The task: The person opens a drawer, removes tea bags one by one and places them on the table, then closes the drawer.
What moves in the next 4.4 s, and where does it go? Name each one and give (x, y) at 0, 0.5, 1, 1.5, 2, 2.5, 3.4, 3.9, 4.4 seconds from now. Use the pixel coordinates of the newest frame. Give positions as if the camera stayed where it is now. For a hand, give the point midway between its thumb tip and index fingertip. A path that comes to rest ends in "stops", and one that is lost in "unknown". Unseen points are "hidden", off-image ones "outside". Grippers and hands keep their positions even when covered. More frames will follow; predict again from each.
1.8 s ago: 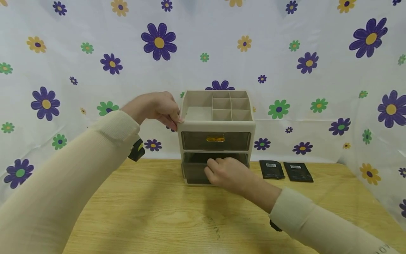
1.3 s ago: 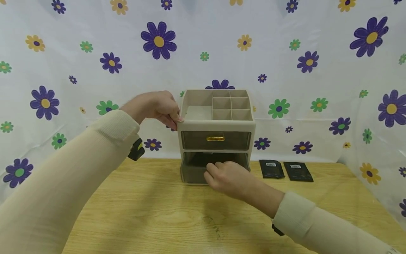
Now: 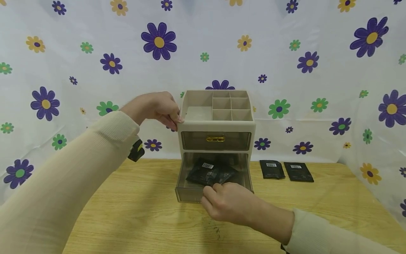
black tea bag packet: (224, 174) (224, 174) (224, 174) (220, 176) (224, 169) (246, 158) (268, 180) (274, 185) (276, 188)

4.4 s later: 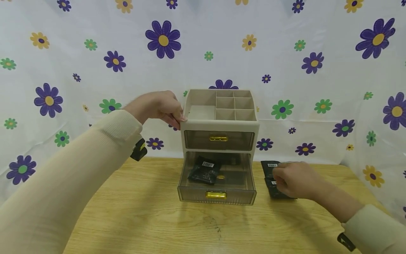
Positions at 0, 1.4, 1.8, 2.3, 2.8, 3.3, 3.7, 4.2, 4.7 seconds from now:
black tea bag packet: (205, 171) (204, 173) (207, 173) (216, 160) (234, 152) (263, 158) (293, 167) (301, 187) (307, 193)
right hand: (267, 178) (199, 176) (203, 173) (210, 160) (228, 152) (258, 158) (284, 167) (292, 184) (297, 191)

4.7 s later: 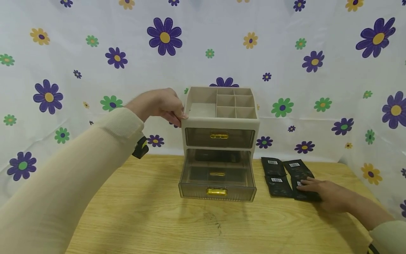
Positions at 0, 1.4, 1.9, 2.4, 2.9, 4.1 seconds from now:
translucent drawer with gold handle: (218, 181) (217, 180) (218, 175) (218, 169) hidden (218, 157)
right hand: (296, 188) (233, 185) (234, 177) (233, 169) unknown

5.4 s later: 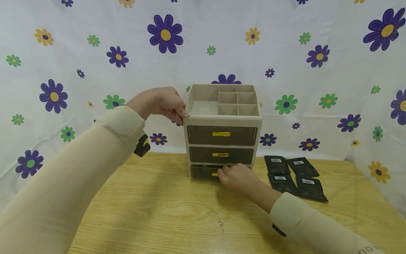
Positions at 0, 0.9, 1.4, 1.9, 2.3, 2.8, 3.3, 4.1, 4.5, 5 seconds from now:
translucent drawer with gold handle: (219, 174) (220, 177) (219, 180) (219, 183) (219, 187) (219, 190) (219, 193) stops
right hand: (217, 170) (218, 176) (217, 181) (219, 185) (219, 189) (218, 194) (218, 200) (221, 204) (218, 193) (216, 178)

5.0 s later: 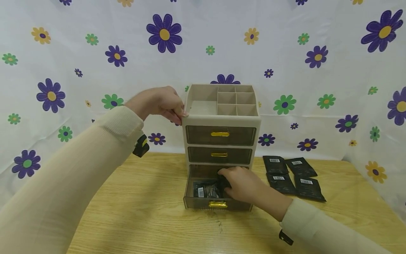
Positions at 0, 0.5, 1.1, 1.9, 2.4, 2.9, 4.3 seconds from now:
black tea bag packet: (228, 180) (227, 179) (231, 176) (281, 187) (285, 206) (290, 212) (290, 212)
right hand: (215, 178) (220, 182) (225, 175) (272, 185) (276, 207) (264, 200) (205, 187)

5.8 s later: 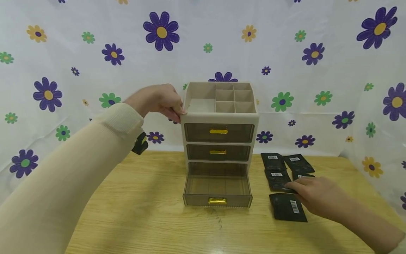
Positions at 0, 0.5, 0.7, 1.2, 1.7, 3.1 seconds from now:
translucent drawer with gold handle: (218, 190) (218, 190) (218, 190) (218, 190) (218, 190) (217, 176)
black tea bag packet: (294, 188) (312, 197) (314, 203) (317, 210) hidden (320, 203)
right hand: (277, 188) (298, 194) (300, 199) (291, 202) (254, 192) (224, 172)

